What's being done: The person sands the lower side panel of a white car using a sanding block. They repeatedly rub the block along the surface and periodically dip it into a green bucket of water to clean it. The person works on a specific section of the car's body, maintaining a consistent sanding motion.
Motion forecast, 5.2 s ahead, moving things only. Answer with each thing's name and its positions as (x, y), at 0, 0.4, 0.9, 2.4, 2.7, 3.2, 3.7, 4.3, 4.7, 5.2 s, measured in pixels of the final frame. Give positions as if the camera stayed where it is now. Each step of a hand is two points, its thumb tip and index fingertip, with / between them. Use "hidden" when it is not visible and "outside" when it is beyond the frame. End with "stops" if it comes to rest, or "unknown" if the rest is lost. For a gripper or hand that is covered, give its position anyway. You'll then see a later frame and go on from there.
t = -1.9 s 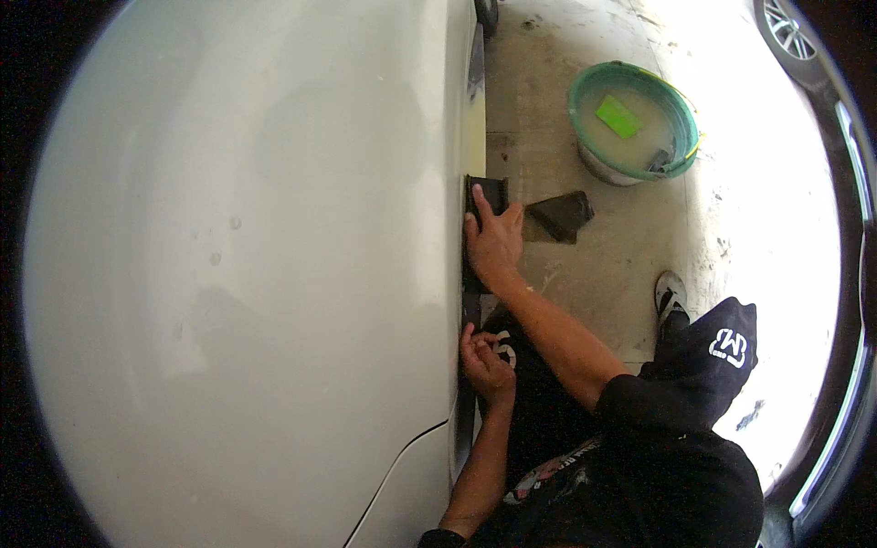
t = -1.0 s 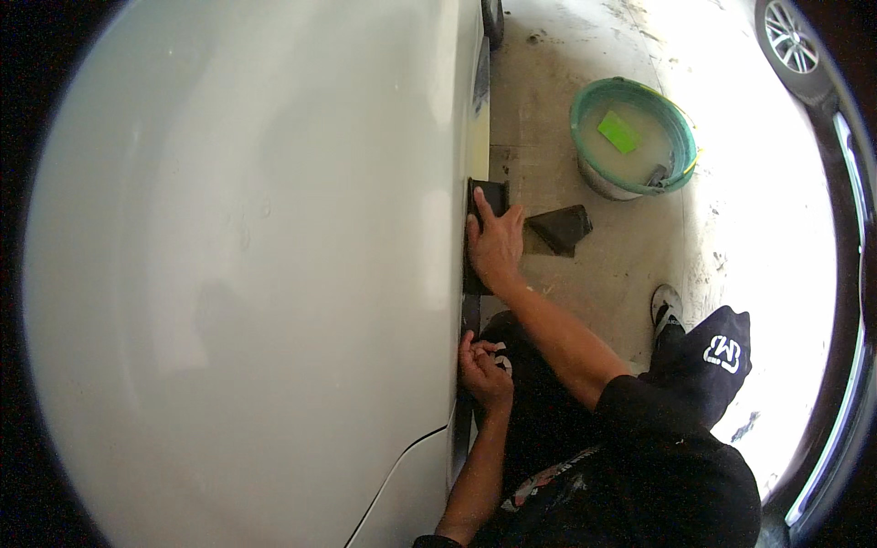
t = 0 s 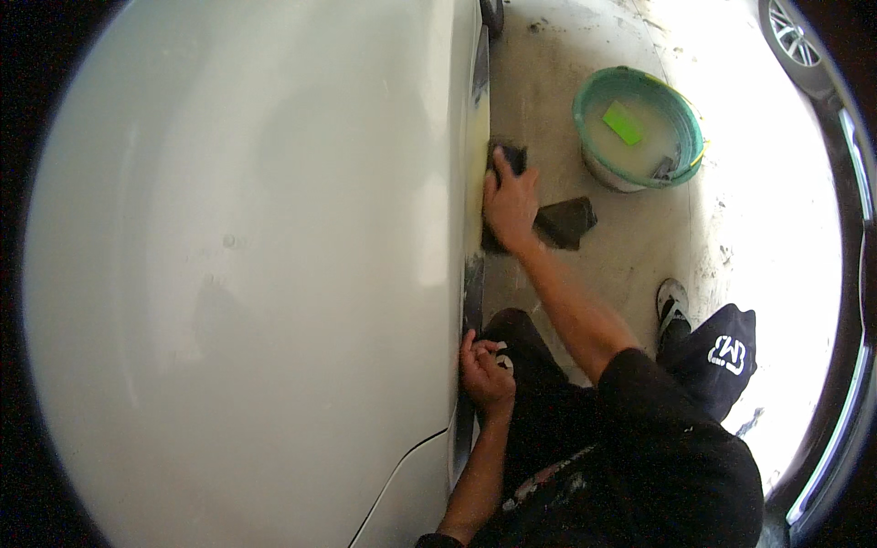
black sanding block: (504, 196) (502, 180) (500, 168) (496, 140) (498, 137) (496, 143) (484, 146) (489, 176) (499, 208) (510, 224)
left hand: (479, 350)/(475, 333) (479, 352)/(472, 335) (477, 356)/(471, 341) (476, 368)/(467, 353) (477, 368)/(467, 354) (475, 371)/(467, 353) (477, 369)/(469, 353) (482, 351)/(474, 335) (485, 340)/(478, 324) (488, 334)/(481, 317)
right hand: (487, 180)/(497, 152) (482, 168)/(491, 141) (482, 148)/(490, 123) (480, 118)/(488, 95) (481, 120)/(488, 98) (480, 118)/(484, 93) (476, 118)/(481, 98) (480, 147)/(486, 124) (484, 180)/(489, 155) (497, 208)/(504, 180)

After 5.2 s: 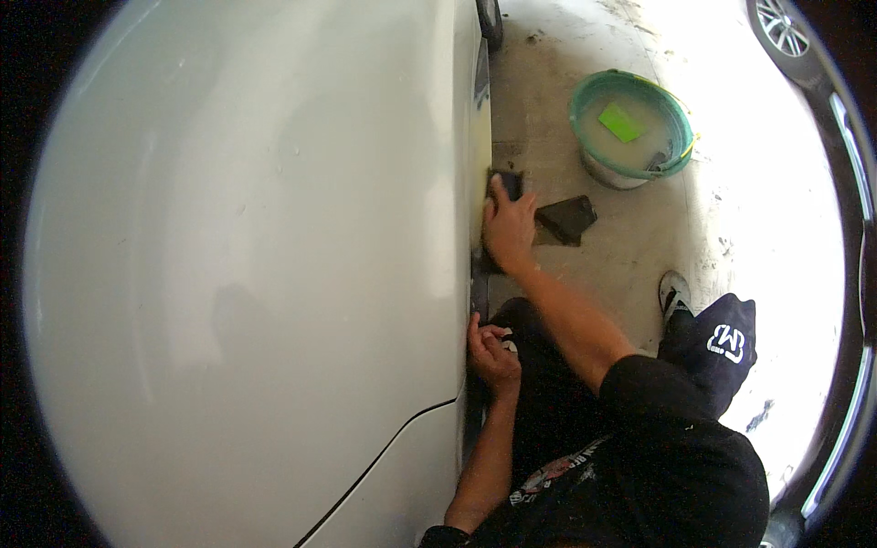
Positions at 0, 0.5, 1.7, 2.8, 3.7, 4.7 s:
black sanding block: (503, 222) (506, 235) (501, 227) (621, 131) (562, 80) (634, 143)
left hand: (486, 330)/(479, 314) (486, 333)/(477, 315) (481, 344)/(471, 324) (510, 248)/(480, 218) (491, 181)/(483, 153) (501, 215)/(488, 189)
right hand: (490, 207)/(495, 180) (490, 221)/(496, 195) (482, 217)/(491, 189) (606, 116)/(603, 94) (551, 100)/(529, 94) (628, 146)/(615, 143)

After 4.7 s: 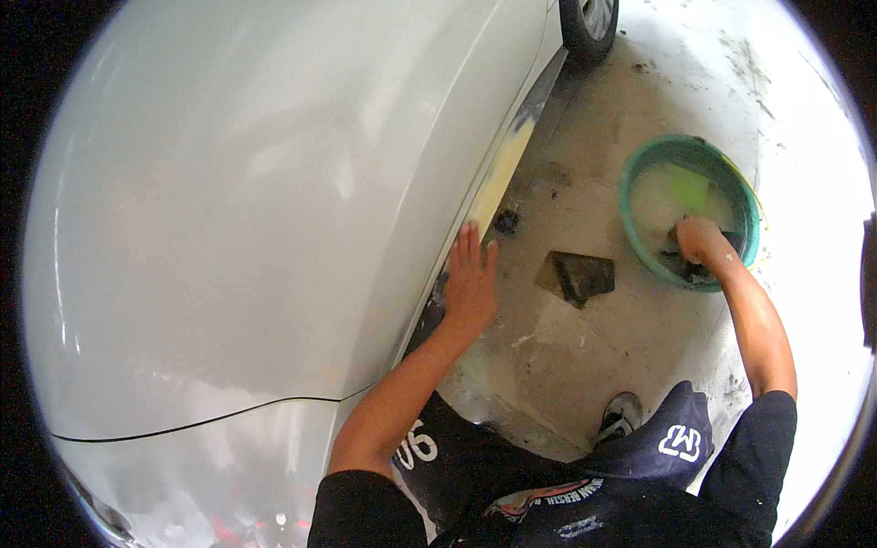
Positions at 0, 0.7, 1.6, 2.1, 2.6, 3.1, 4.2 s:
black sanding block: (699, 247) (512, 218) (512, 215) (507, 216) (515, 196) (538, 170) (484, 251)
left hand: (492, 276)/(490, 243) (547, 389)/(553, 367) (539, 367)/(540, 351) (538, 365)/(538, 352) (534, 357)/(535, 349) (531, 350)/(537, 331) (549, 359)/(551, 338)
right hand: (689, 248)/(676, 237) (500, 196)/(524, 177) (497, 196)/(516, 176) (505, 182)/(524, 163) (513, 163)/(533, 145) (526, 146)/(542, 128) (488, 214)/(506, 194)

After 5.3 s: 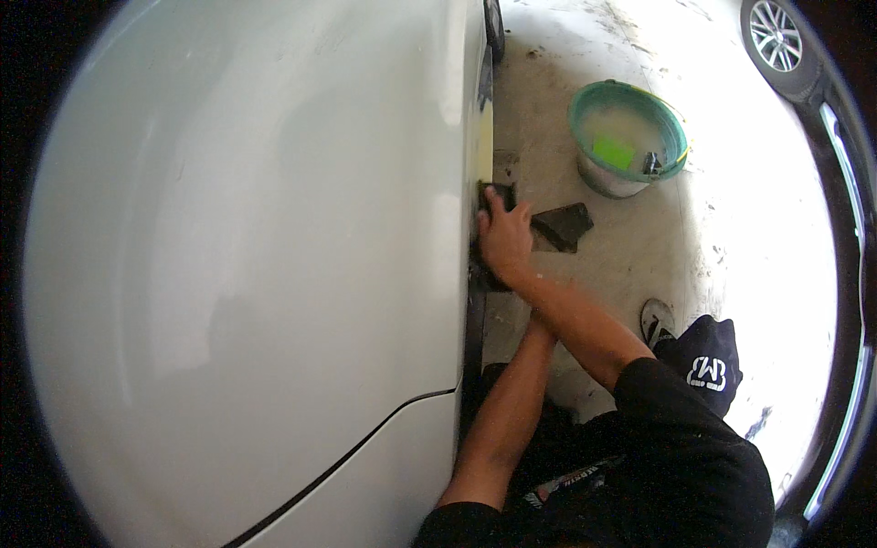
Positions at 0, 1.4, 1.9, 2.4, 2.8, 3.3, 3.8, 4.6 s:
black sanding block: (497, 236) (505, 162) (508, 144) (501, 143) (502, 134) (501, 184) (498, 223) (497, 218)
left hand: (579, 296)/(567, 282) (570, 303)/(564, 286) (565, 285)/(557, 273) (560, 280)/(553, 267) (558, 282)/(551, 270) (564, 289)/(558, 280) (566, 292)/(559, 273) (566, 304)/(555, 279)
right hand: (489, 205)/(499, 183) (491, 143)/(499, 125) (492, 124)/(498, 106) (490, 115)/(496, 100) (487, 117)/(495, 102) (491, 152)/(499, 135) (491, 195)/(499, 172) (490, 189)/(501, 165)

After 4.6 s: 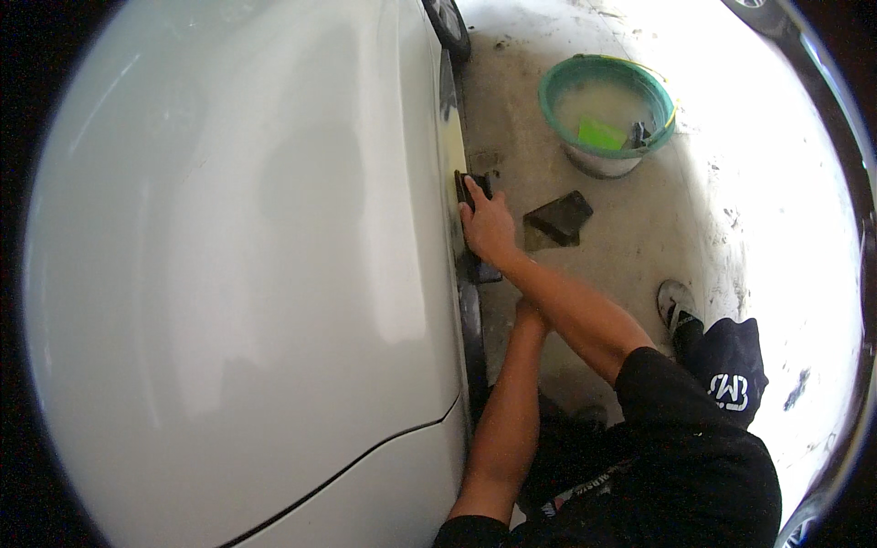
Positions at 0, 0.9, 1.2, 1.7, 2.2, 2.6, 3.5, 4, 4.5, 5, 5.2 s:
black sanding block: (480, 227) (476, 147) (472, 141) (473, 143) (479, 146) (480, 207) (488, 240) (483, 196) (479, 135) (480, 228) (482, 245)
left hand: (570, 301)/(556, 276) (549, 279)/(543, 270) (546, 279)/(540, 269) (547, 280)/(541, 270) (552, 281)/(546, 271) (574, 292)/(566, 277) unknown
right hand: (467, 199)/(474, 172) (454, 130)/(460, 110) (455, 122)/(461, 102) (455, 123)/(462, 104) (460, 128)/(465, 110) (465, 172)/(473, 149) (472, 220)/(480, 193) (463, 174)/(470, 149) (456, 118)/(462, 98) (461, 215)/(471, 184) (460, 230)/(471, 200)

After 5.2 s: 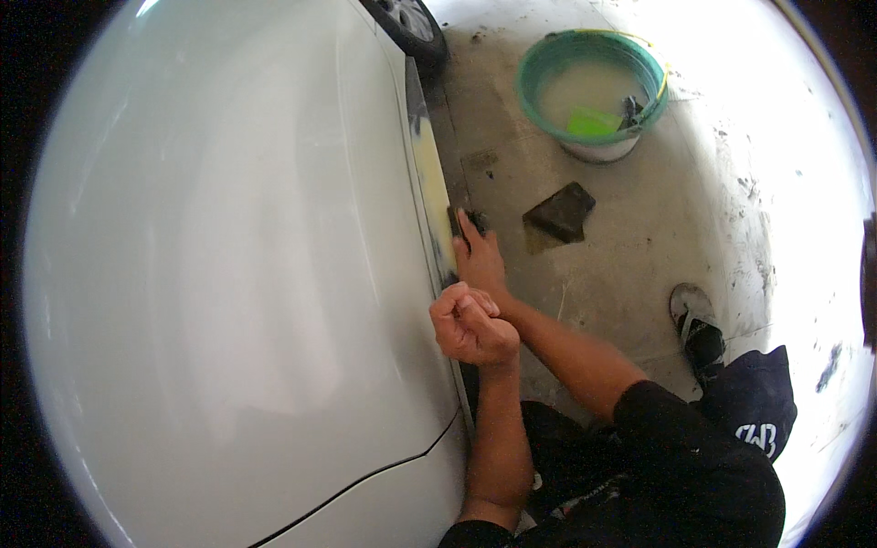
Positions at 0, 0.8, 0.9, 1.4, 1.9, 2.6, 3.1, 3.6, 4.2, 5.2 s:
black sanding block: (477, 260) (442, 171) (439, 165) (443, 154) (443, 162) (449, 158) (459, 250) (480, 242) (475, 293) (447, 192)
left hand: (459, 298)/(463, 289) (470, 302)/(474, 292) (470, 303)/(473, 295) (475, 302)/(473, 294) (499, 291)/(469, 263) (477, 280)/(440, 262) (425, 336)/(398, 308) (420, 347)/(394, 308) (421, 344)/(392, 308) (467, 306)/(453, 284)
right hand: (452, 247)/(459, 214) (423, 151)/(429, 130) (421, 146)/(427, 125) (426, 133)/(432, 115) (426, 136)/(430, 119) (432, 142)/(438, 120) (443, 216)/(443, 184) (459, 238)/(463, 206) (456, 260)/(457, 226) (429, 163)/(432, 141)

